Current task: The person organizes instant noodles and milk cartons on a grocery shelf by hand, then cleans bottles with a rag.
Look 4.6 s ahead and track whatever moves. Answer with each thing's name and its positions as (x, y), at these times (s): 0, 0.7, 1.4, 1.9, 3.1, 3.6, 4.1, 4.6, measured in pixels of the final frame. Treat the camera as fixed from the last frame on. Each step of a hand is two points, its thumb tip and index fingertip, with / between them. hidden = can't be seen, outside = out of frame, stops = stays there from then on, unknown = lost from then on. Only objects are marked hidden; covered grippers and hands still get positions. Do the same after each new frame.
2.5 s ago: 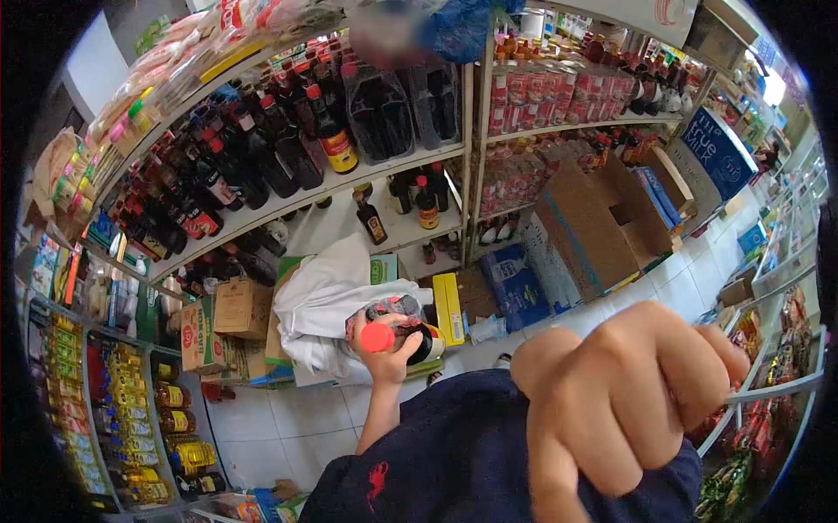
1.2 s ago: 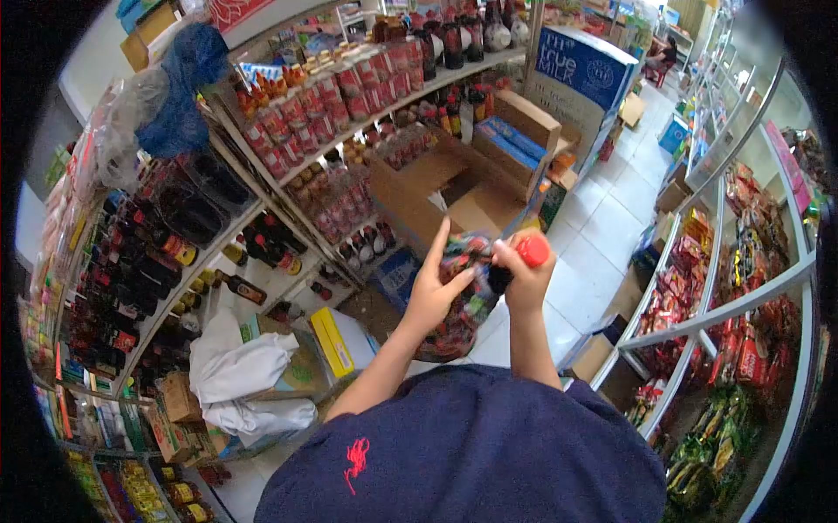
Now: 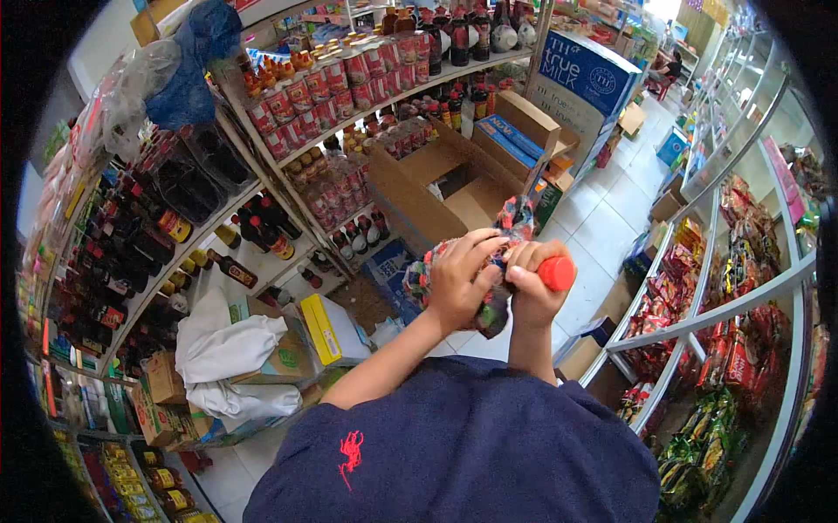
red-capped soy sauce bottle: (511, 271) (470, 279) (463, 262) (477, 281) (463, 278) (469, 282) (526, 279) (522, 287)
multicolored patterned rag: (469, 272) (429, 318) (387, 305) (391, 295) (421, 281) (412, 314) (425, 274) (466, 296)
left hand: (497, 264)/(499, 238) (410, 236)/(458, 240) (352, 233)/(397, 240) (453, 239)/(460, 247) (432, 249)/(441, 227) (399, 239)/(419, 249) (517, 236)/(515, 246) (495, 262)/(508, 257)
right hand: (512, 270)/(531, 269) (548, 277)/(558, 269) (556, 214)/(540, 219) (487, 253)/(496, 254) (521, 281)/(530, 264) (552, 269)/(554, 259) (562, 268)/(567, 259) (538, 295)/(553, 287)

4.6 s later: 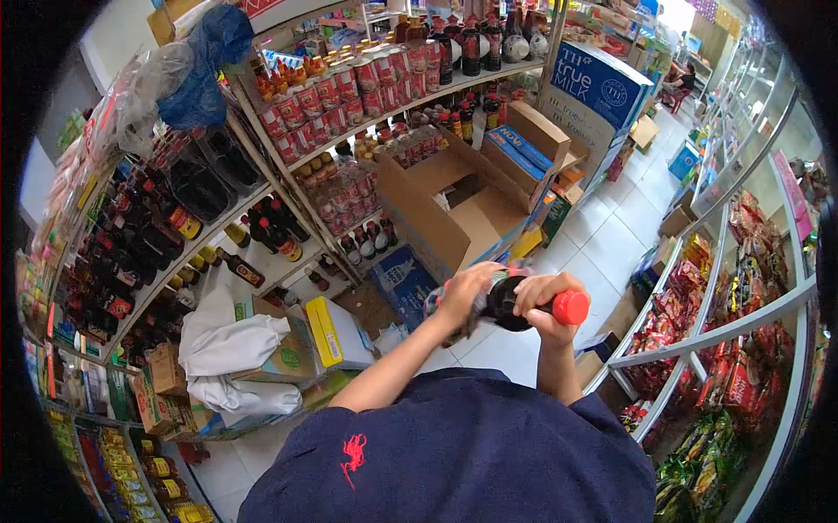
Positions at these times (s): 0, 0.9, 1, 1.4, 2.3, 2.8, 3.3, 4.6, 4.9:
red-capped soy sauce bottle: (511, 302) (514, 302) (515, 302) (514, 289) (499, 312) (486, 309) (482, 296) (424, 319) (342, 346)
multicolored patterned rag: (461, 307) (461, 331) (450, 330) (466, 319) (451, 321) (439, 327) (391, 292) (381, 299) (303, 324)
left hand: (490, 274)/(504, 270) (495, 266)/(503, 275) (487, 259)/(499, 272) (452, 242)/(479, 249) (513, 264)/(513, 287) (441, 246)/(464, 260) (417, 225)/(451, 253) (359, 270)/(379, 279) (315, 315)/(308, 300)
right hand: (526, 311)/(543, 302) (519, 316)/(539, 306) (524, 325)/(543, 311) (565, 294)/(570, 283) (516, 298)/(530, 299) (533, 331)/(547, 316) (575, 291)/(578, 285) (409, 324)/(425, 314) (311, 333)/(303, 320)

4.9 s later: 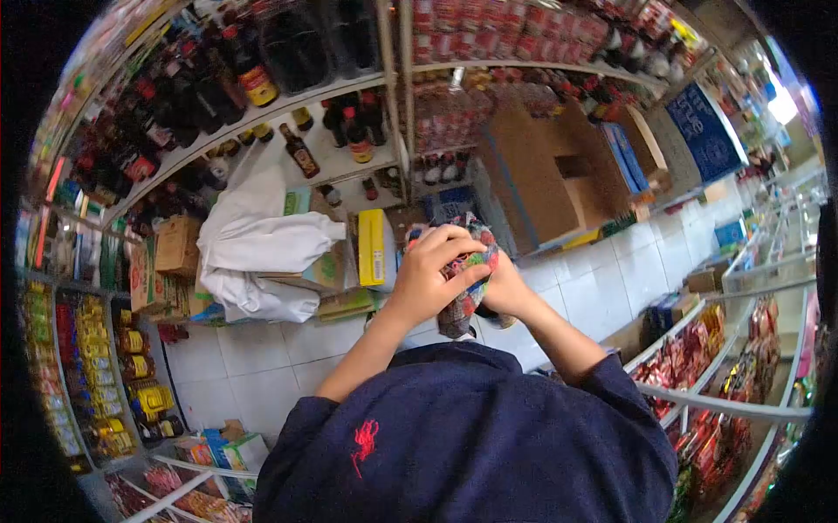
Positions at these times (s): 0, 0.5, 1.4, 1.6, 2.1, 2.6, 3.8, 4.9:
red-capped soy sauce bottle: (492, 311) (341, 233) (334, 141) (338, 144) (344, 138) (346, 139) (357, 136) (357, 136)
multicolored patterned rag: (461, 275) (261, 258) (283, 322) (294, 323) (307, 323) (308, 293) (313, 274) (366, 199)
yellow-capped dark glass bottle: (300, 153) (300, 153) (300, 153) (300, 153) (300, 153) (300, 153) (334, 157) (346, 215)
left hand: (483, 270)/(476, 248) (287, 261)/(280, 249) (273, 320)/(267, 320) (285, 325)/(279, 324) (300, 323)/(295, 322) (306, 296)/(299, 295) (314, 282)/(306, 280) (338, 241)/(345, 192)
right hand: (454, 283)/(447, 264) (293, 221)/(301, 212) (306, 134)/(316, 134) (311, 132)/(319, 131) (317, 126)/(324, 125) (328, 133)/(331, 121) (314, 159)/(312, 146) (365, 217)/(373, 189)

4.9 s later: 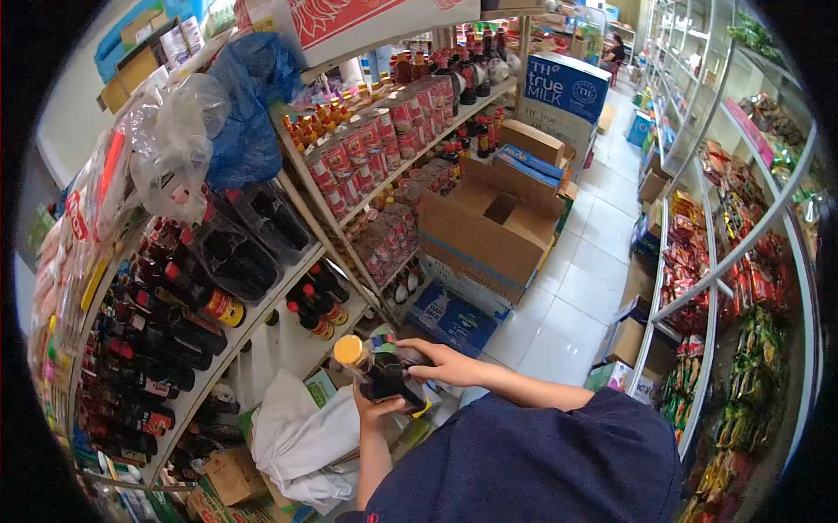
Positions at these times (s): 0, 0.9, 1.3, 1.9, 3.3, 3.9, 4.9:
multicolored patterned rag: (399, 356) (585, 261) (592, 297) (562, 315) (549, 288) (543, 336) (501, 385)
yellow-capped dark glass bottle: (382, 375) (539, 354) (544, 357) (518, 362) (520, 355) (519, 342) (476, 330)
left hand: (401, 398)/(376, 360) (562, 367)/(540, 341) (569, 367)/(547, 338) (539, 379)/(521, 344) (535, 363)/(528, 332) (532, 359)/(510, 334) (509, 343)/(477, 328)
right hand: (410, 369)/(397, 345) (598, 277)/(597, 258) (600, 299)/(598, 280) (546, 290)/(528, 303) (542, 283)/(562, 266) (524, 312)/(518, 299) (492, 375)/(485, 324)

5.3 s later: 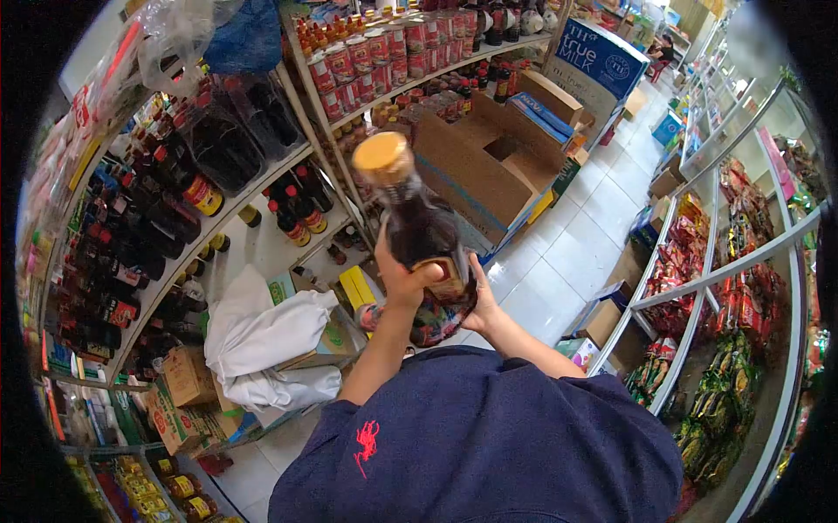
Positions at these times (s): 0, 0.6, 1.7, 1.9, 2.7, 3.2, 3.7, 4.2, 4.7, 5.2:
multicolored patterned rag: (422, 324) (461, 270) (461, 312) (441, 302) (335, 287) (404, 278) (441, 315) (448, 314) (465, 304) (541, 278)
yellow-capped dark glass bottle: (423, 242) (410, 281) (430, 300) (389, 301) (265, 255) (256, 235) (261, 239) (266, 248) (263, 232) (263, 232)
left hand: (440, 268)/(409, 211) (381, 247)/(371, 239) (442, 317)/(438, 294) (410, 311)/(402, 291) (244, 260)/(241, 263) (242, 238)/(238, 243) (245, 232)/(243, 236) (245, 234)/(248, 243) (277, 204)/(277, 225) (669, 162)/(652, 79)
right hand: (476, 249)/(429, 260) (455, 267)/(448, 256) (466, 267)/(443, 273) (437, 264)/(415, 277) (334, 248)/(327, 264) (405, 255)/(402, 260) (454, 287)/(451, 294) (460, 291)/(457, 298) (476, 281)/(470, 286) (557, 252)/(548, 254)

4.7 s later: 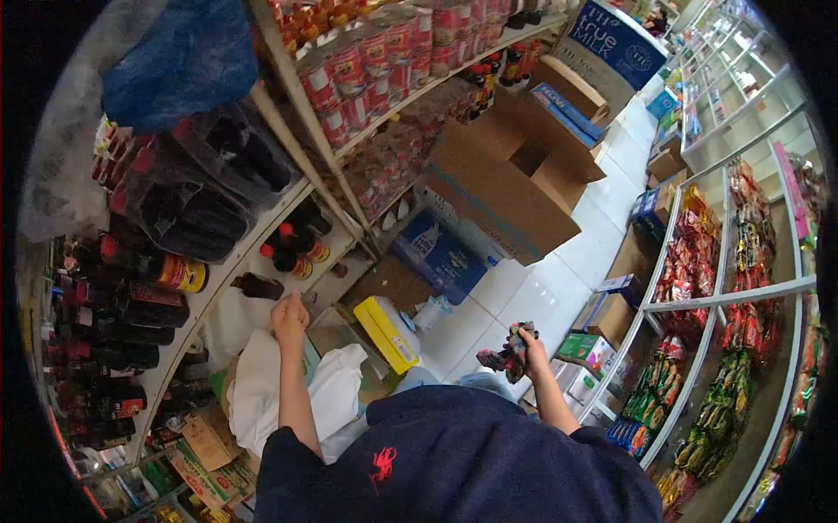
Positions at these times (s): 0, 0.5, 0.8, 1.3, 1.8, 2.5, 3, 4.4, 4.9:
multicolored patterned rag: (511, 353) (583, 320) (638, 299) (673, 259) (681, 143) (669, 97) (640, 92) (611, 46) (591, 45)
left hand: (288, 290)/(295, 317) (766, 450)/(800, 382) (806, 321)/(813, 320) (742, 204)/(733, 195) (673, 146)/(670, 141) (666, 83)/(658, 83) (633, 75)/(626, 78) (614, 46)/(607, 44) (591, 39)/(584, 37)
right hand: (521, 329)/(513, 332) (599, 293)/(589, 292) (647, 282)/(637, 283) (685, 240)/(675, 239) (694, 142)/(695, 138) (719, 93)/(721, 88) (725, 79)/(727, 77) (659, 59)/(659, 54) (661, 56)/(659, 54)

